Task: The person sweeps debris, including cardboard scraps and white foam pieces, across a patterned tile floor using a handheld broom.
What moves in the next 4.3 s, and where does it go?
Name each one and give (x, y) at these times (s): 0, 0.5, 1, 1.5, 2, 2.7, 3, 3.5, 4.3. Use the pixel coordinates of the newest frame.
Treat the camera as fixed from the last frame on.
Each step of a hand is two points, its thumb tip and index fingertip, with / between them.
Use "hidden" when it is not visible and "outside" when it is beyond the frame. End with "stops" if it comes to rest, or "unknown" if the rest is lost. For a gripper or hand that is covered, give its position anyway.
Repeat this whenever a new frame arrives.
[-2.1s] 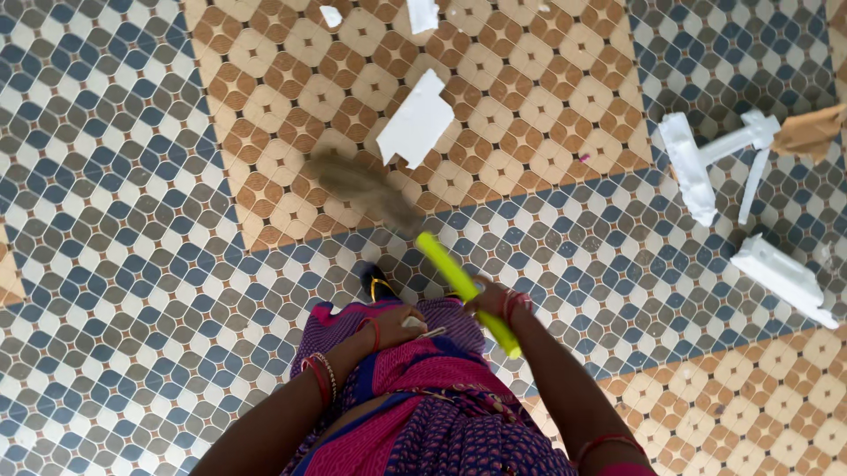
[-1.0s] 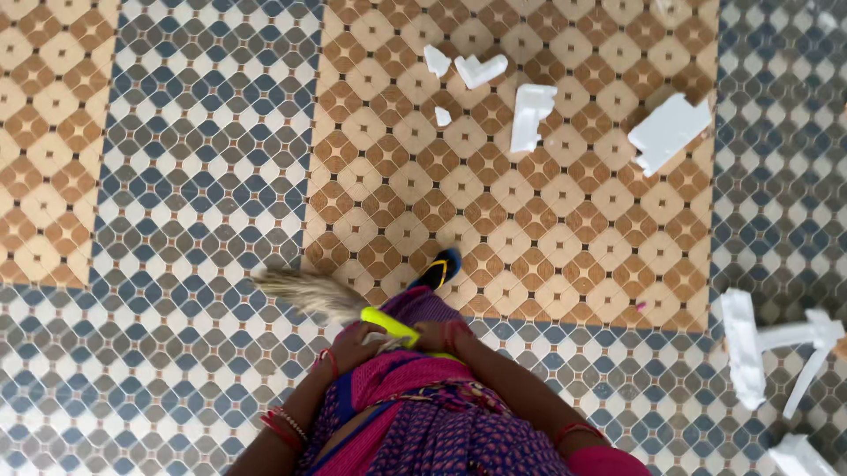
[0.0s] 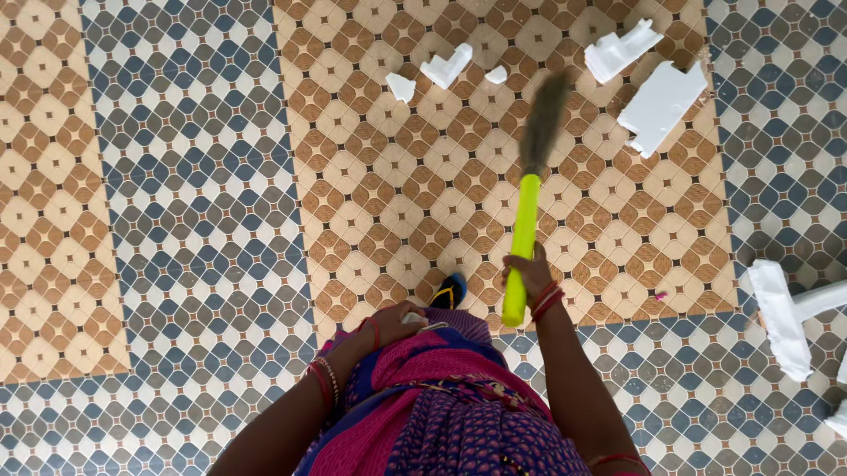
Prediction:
grass broom with neon green handle: (531, 185) (356, 218) (349, 199) (447, 95) (599, 6) (395, 93) (472, 72) outside outside
grooved white foam block: (622, 50) (619, 44) (619, 44) (619, 44) (659, 36) (706, 62) stops
L-shaped white foam piece: (446, 66) (446, 66) (446, 66) (453, 2) outside (647, 69) stops
white foam wedge: (400, 87) (400, 87) (400, 87) (410, 60) outside (713, 19) stops
small white foam chip: (496, 75) (506, 65) (506, 65) (506, 65) (506, 65) (506, 65) (506, 65) (622, 9) (639, 26)
small white crumpled item: (416, 320) (401, 288) (360, 225) (404, 175) (441, 135) (424, 84) (380, 65) (333, 31) outside
left hand: (423, 325)/(419, 314) (410, 294)/(409, 284) (368, 228)/(371, 223) (414, 176)/(413, 174) (451, 138)/(451, 137) (430, 87)/(430, 88) (386, 64)/(391, 68) (339, 28)/(345, 33) outside
right hand: (505, 257)/(521, 242) (404, 281)/(411, 245) (377, 241)/(383, 241) (463, 163)/(477, 149) (571, 61)/(576, 67) (445, 135)/(436, 127) (486, 130)/(506, 128) (446, 35)/(480, 18) outside

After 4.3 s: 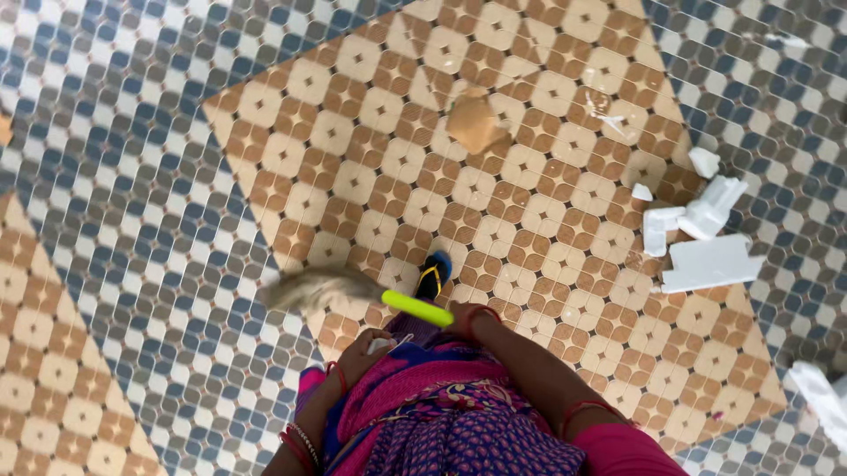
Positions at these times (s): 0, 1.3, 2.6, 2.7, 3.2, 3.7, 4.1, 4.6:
grass broom with neon green handle: (386, 297) (297, 146) (612, 45) (640, 57) (553, 110) (666, 78) (650, 80) (569, 63)
rounded cardboard scrap: (474, 122) (474, 122) (474, 122) (474, 122) (474, 122) (709, 123) (726, 113) (726, 113)
small white crumpled item: (381, 345) (348, 168) (428, 19) (442, 11) (516, 3) outside outside outside
left hand: (391, 346)/(386, 338) (355, 170)/(359, 164) (440, 25)/(439, 30) (453, 19)/(452, 23) (520, 9)/(521, 13) outside outside outside
right hand: (445, 331)/(450, 312) (374, 200)/(380, 176) (567, 99)/(568, 112) (585, 99)/(584, 114) (508, 173)/(535, 178) (592, 97)/(595, 123) (536, 59)/(538, 97) (528, 36)/(517, 70)

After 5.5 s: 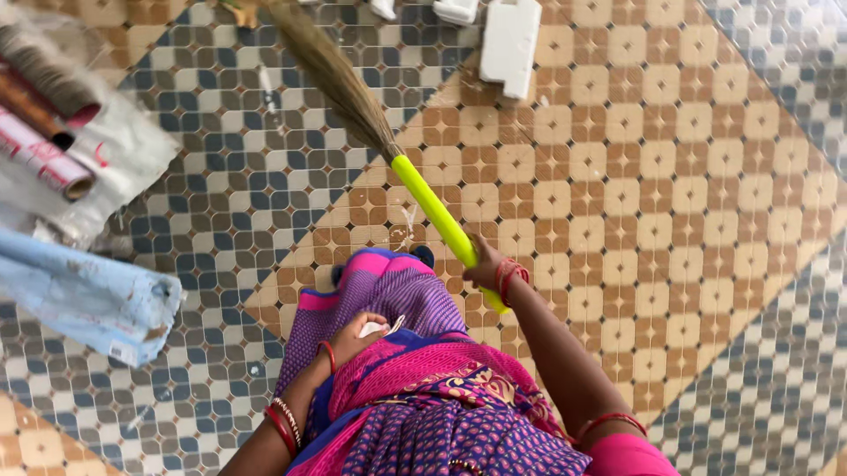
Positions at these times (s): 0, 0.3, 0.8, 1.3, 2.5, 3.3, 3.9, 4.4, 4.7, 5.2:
grass broom with neon green handle: (398, 163) (496, 205) (546, 299) (395, 164) (578, 183) outside outside (497, 56) (554, 145) (393, 19)
large flat white foam slab: (510, 45) (510, 45) (510, 45) (510, 45) (510, 45) outside outside outside stops
grooved white foam block: (457, 9) outside outside outside outside outside outside outside stops
L-shaped white foam piece: (384, 8) outside outside outside outside outside outside outside stops
white foam wedge: (412, 109) (412, 109) (412, 109) (412, 109) (412, 109) (412, 109) outside outside stops
small white foam chip: (467, 167) (467, 167) (467, 167) (467, 167) (467, 167) (467, 167) outside outside stops
rounded cardboard scrap: (241, 11) outside outside outside outside outside outside outside stops
small white crumpled item: (376, 328) (400, 285) (376, 255) (319, 241) (374, 136) (316, 74) (253, 54) (348, 75) (355, 72) (320, 30)
left hand: (383, 333)/(382, 323) (406, 295)/(407, 285) (382, 265)/(385, 257) (327, 249)/(330, 241) (379, 140)/(381, 139) (324, 76)/(328, 78) (260, 57)/(264, 55) (355, 80)/(359, 79) (360, 77)/(364, 78) (327, 33)/(331, 37)
right hand: (461, 277)/(468, 234) (511, 346)/(534, 308) (492, 342)/(497, 347) (396, 250)/(419, 227) (521, 219)/(523, 222) (429, 79)/(445, 72) (338, 20)/outside (449, 171)/(477, 162) (485, 189)/(502, 202) (389, 101)/(416, 93)

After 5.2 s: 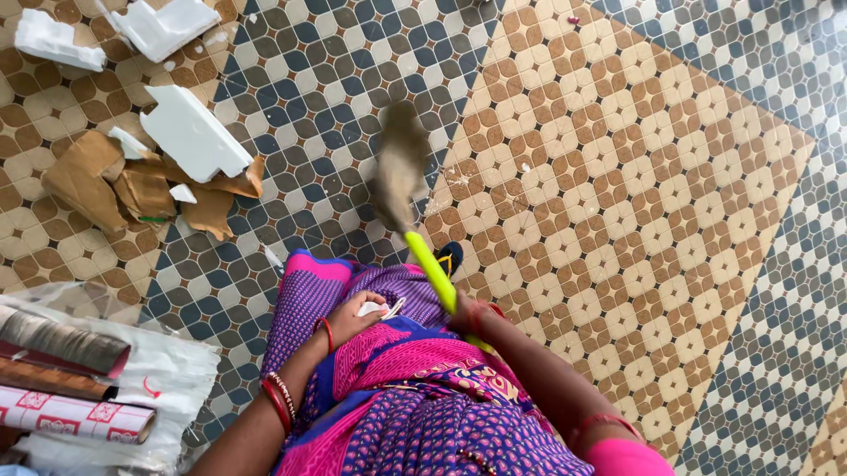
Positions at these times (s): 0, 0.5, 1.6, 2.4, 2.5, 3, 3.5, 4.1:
grass broom with neon green handle: (412, 238) (350, 198) (669, 294) (509, 71) (511, 42) (665, 5) outside outside
small white crumpled item: (375, 308) (387, 282) (554, 201) (529, 96) (527, 87) (546, 45) (570, 8) (509, 14)
left hand: (385, 313)/(383, 303) (396, 286)/(396, 277) (564, 209)/(557, 202) (541, 102)/(534, 99) (539, 93)/(532, 90) (557, 50)/(549, 51) (583, 9)/(573, 13) (522, 13)/(511, 16)
right hand: (446, 325)/(457, 293) (444, 287)/(446, 262) (630, 320)/(631, 323) (545, 144)/(549, 134) (557, 123)/(555, 108) (680, 135)/(691, 111) (673, 57)/(676, 61) outside

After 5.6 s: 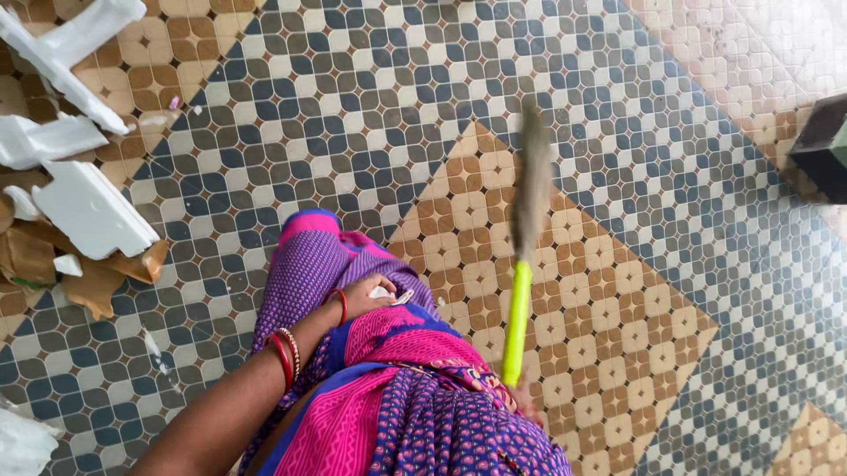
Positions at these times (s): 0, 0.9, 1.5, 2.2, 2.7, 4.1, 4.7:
grass broom with neon green handle: (523, 267) (383, 170) (259, 76) (566, 141) (410, 33) outside outside
small white crumpled item: (383, 292) (305, 260) (284, 186) (371, 127) (396, 99) outside outside
left hand: (392, 302)/(392, 291) (317, 265)/(317, 257) (292, 191)/(298, 185) (380, 132)/(382, 131) (408, 104)/(405, 102) outside outside
right hand: (489, 369)/(503, 357) (391, 268)/(399, 256) (372, 194)/(371, 173) (523, 184)/(525, 194) (453, 126)/(455, 105) outside outside

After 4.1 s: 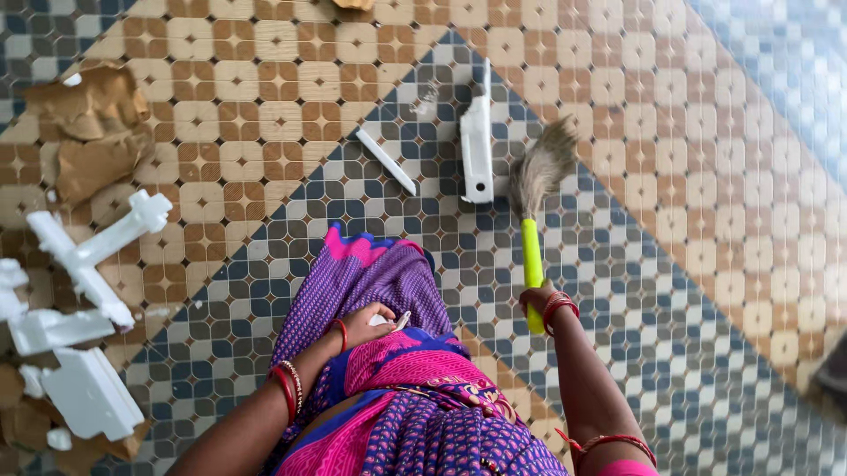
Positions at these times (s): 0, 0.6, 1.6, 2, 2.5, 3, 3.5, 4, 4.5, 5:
grass broom with neon green handle: (529, 225) (390, 212) (147, 283) (434, 212) (586, 296) (389, 219) (424, 144) (645, 169) (616, 114) (496, 1)
thin white foam stick: (386, 161) (342, 173) (125, 294) (148, 283) stops
long white foam bar: (476, 143) (328, 153) (57, 285) (139, 250) stops
small white crumpled item: (383, 320) (359, 317) (368, 306) (371, 302) (384, 292) (384, 287) (422, 235) (479, 151) (474, 98) (481, 65)
left hand: (392, 329)/(390, 318) (371, 320)/(368, 310) (279, 313)/(291, 303) (378, 302)/(378, 294) (397, 298)/(393, 288) (397, 290)/(391, 281) (434, 239)/(430, 231) (487, 157)/(486, 155) (485, 101)/(479, 101) (497, 65)/(489, 66)
right hand: (518, 299)/(522, 302) (437, 295)/(443, 264) (282, 355)/(272, 305) (463, 362)/(486, 322) (551, 348)/(555, 350) (430, 293)/(433, 265) (494, 260)/(499, 224) (577, 228)/(583, 232) (580, 170)/(576, 172) (549, 66)/(542, 56)

